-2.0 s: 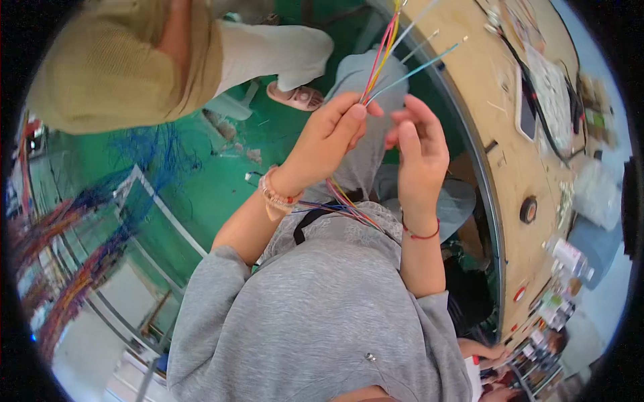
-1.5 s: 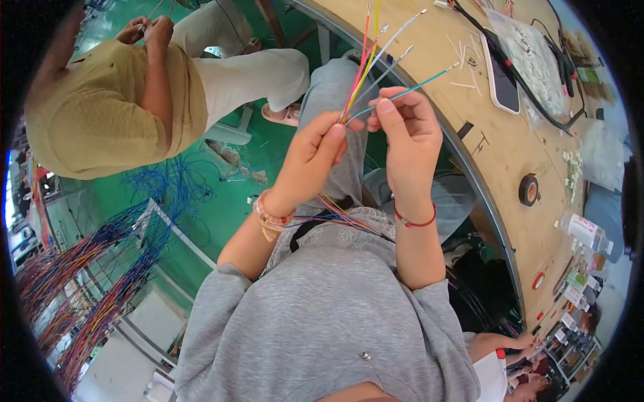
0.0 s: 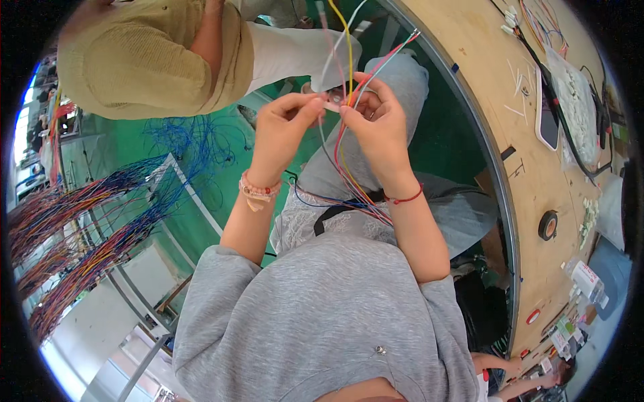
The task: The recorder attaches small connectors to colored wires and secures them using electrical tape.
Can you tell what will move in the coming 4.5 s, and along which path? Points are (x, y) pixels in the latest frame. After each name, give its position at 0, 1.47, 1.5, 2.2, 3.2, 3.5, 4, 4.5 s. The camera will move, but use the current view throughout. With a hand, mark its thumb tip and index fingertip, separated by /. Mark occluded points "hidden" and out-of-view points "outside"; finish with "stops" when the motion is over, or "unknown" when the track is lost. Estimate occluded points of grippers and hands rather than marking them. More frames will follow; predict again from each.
bundle of colored wires: (340, 131) (352, 160) (338, 159) (329, 162) (316, 155) (319, 152) (341, 141) (330, 162)
left hand: (324, 108)/(328, 102) (330, 86)/(339, 87) (297, 73)/(309, 74) (315, 137)/(328, 134) (307, 132)/(319, 128) (302, 133)/(308, 139) (320, 91)/(346, 84) (264, 81)/(282, 97)
right hand: (338, 111)/(352, 78) (425, 150)/(425, 128) (413, 152)/(411, 134) (346, 170)/(348, 156) (321, 135)/(322, 130) (333, 123)/(337, 120) (347, 141)/(344, 129) (367, 180)/(362, 166)

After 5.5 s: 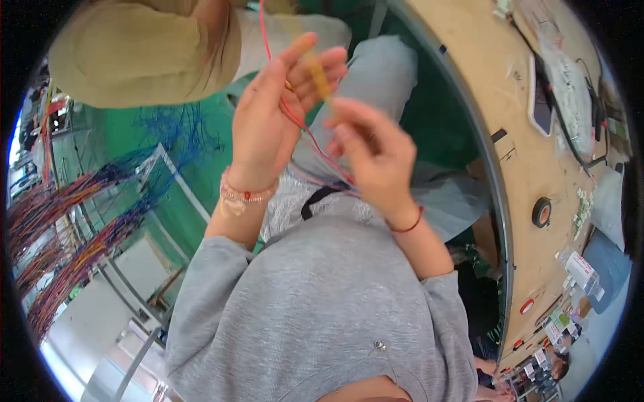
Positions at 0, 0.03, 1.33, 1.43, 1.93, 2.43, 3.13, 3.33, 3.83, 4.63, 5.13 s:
bundle of colored wires: (310, 131) (313, 123) (471, 172) (472, 172) (471, 183) (427, 206) (421, 208) (422, 200) (423, 195) (420, 187) (421, 180)
small white connector: hidden hidden hidden hidden (523, 136) (483, 143) (474, 142) (479, 141) (469, 151) (452, 142) (457, 144)
left hand: (267, 55)/(307, 40) (275, 48)/(318, 34) (557, 90)/(553, 82) (560, 91)/(559, 84) (528, 143)/(526, 137) (478, 135)/(493, 127) (468, 158)/(487, 130) (470, 147)/(491, 119) (464, 149)/(475, 140) (448, 142)/(457, 130) (459, 143)/(461, 133)
right hand: (345, 132)/(341, 106) (333, 135)/(327, 113) (532, 175)/(534, 166) (536, 177)/(538, 168) (525, 149)/(522, 139) (500, 165)/(496, 159) (492, 171)/(485, 163) (488, 174)/(486, 167) (468, 180)/(473, 176) (461, 168)/(467, 168) (457, 159)/(457, 159)

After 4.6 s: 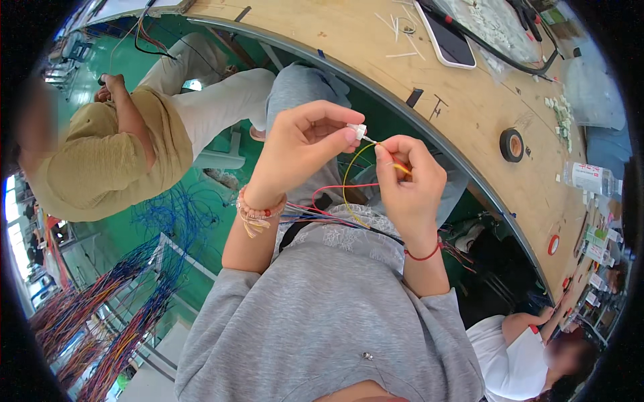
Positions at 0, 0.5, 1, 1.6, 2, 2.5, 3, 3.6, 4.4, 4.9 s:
bundle of colored wires: (350, 186) (349, 180) (352, 181) (351, 185) (355, 180) (353, 174) (361, 170) (366, 183) (324, 207) (323, 208)
small white connector: (357, 132) (364, 131) (367, 131) (365, 128) (370, 140) (369, 132) (358, 131) (368, 147) (352, 148) (359, 148)
left hand: (351, 134)/(358, 119) (363, 129)/(365, 118) (370, 139)/(382, 123) (353, 121)/(365, 113) (364, 139)/(367, 125) (362, 136)/(366, 121) (359, 144)/(360, 127) (361, 152)/(376, 134) (352, 155)/(350, 143) (359, 152)/(363, 138)
right hand: (382, 149)/(388, 147) (378, 143)/(379, 143) (369, 140)/(360, 142) (384, 140)/(380, 139) (388, 147)/(387, 143) (382, 142)/(378, 139) (386, 139)/(384, 137) (398, 144)/(400, 139) (369, 139)/(371, 140) (367, 146)/(365, 144)

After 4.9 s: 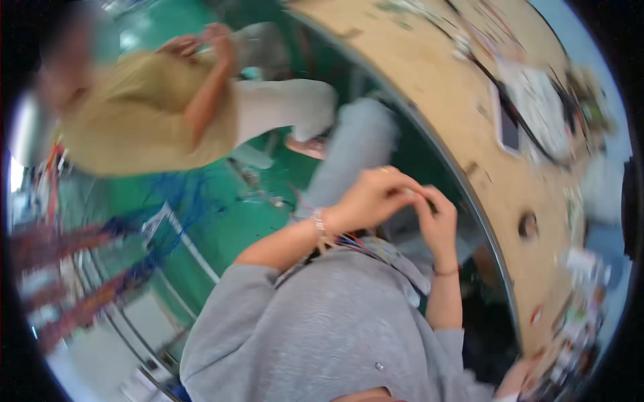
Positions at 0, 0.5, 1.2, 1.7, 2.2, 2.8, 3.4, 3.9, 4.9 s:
bundle of colored wires: (362, 239) (408, 229) (404, 235) (404, 243) (410, 246) (408, 231) (407, 231) (406, 232) (445, 197)
small white connector: (413, 197) (420, 200) (429, 197) (426, 202) (432, 209) (427, 200) (428, 195) (424, 193) (426, 204)
black electrical tape roll: (528, 225) (524, 221) (457, 220) (457, 215) (442, 237) (448, 246) (446, 226) (424, 217) (430, 219)
left hand: (410, 199)/(417, 188) (425, 210)/(436, 190) (434, 205)/(440, 196) (433, 210)/(438, 202) (435, 213)/(440, 210) (425, 208)/(440, 178) (436, 204)/(442, 187) (431, 201)/(437, 184) (427, 213)/(438, 193)
right hand: (416, 196)/(414, 193) (512, 218)/(544, 221) (441, 236)/(495, 188) (443, 232)/(499, 189) (428, 238)/(447, 229) (458, 233)/(454, 226) (459, 208)/(457, 199) (436, 193)/(432, 186) (443, 199)/(438, 194)

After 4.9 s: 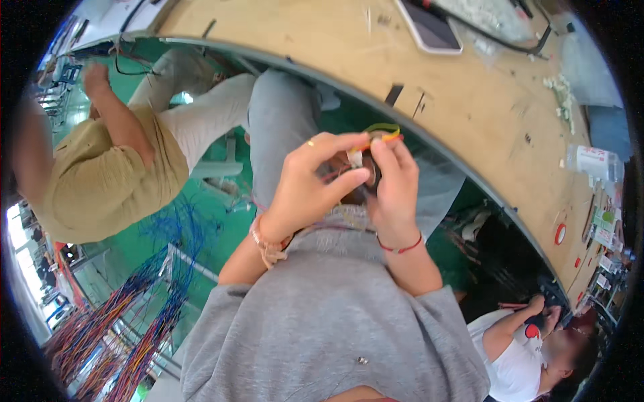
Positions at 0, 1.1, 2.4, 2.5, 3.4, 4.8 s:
bundle of colored wires: (377, 141) (341, 162) (338, 165) stops
small white connector: (355, 158) (368, 166) stops
black electrical tape roll: (369, 173) (381, 176) (381, 180) stops
left hand: (358, 169)/(363, 140) (393, 8)/outside (364, 0)/outside outside (366, 1)/outside (371, 3)/outside
right hand: (379, 143)/(370, 140) (389, 151)/(380, 150) (390, 154)/(379, 154) stops

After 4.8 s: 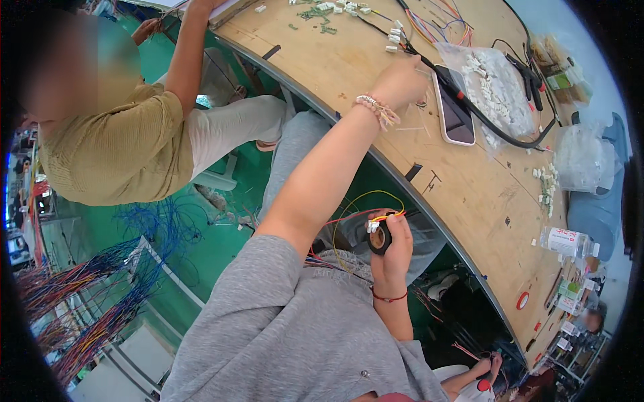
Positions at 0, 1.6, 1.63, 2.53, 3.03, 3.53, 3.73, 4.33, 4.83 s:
bundle of colored wires: (347, 217) (351, 211) (351, 210) (349, 217) (345, 218) (345, 216) (346, 220) (370, 214) (345, 240)
black electrical tape roll: (379, 237) (379, 237) (379, 236) (380, 237) (380, 239) (379, 235) (380, 236) (360, 235) (380, 207)
thin white stick: hidden hidden hidden hidden (426, 75) (424, 73) (415, 92) (354, 213) hidden
left hand: (415, 80)/(416, 58) (432, 92)/(432, 70) (432, 93)/(431, 71) (438, 86)/(435, 84) (430, 78)/(430, 70) (415, 78)/(413, 60) (428, 104)/(425, 102) (357, 221)/(356, 215) (347, 212)/(350, 209)
right hand: (393, 217)/(383, 215) (392, 215)/(383, 213) (392, 215)/(383, 214) (395, 217)/(386, 215) (396, 217)/(386, 216) (394, 216)/(384, 215) (396, 218)/(386, 214) (371, 216)/(366, 211) (382, 245)/(393, 236)

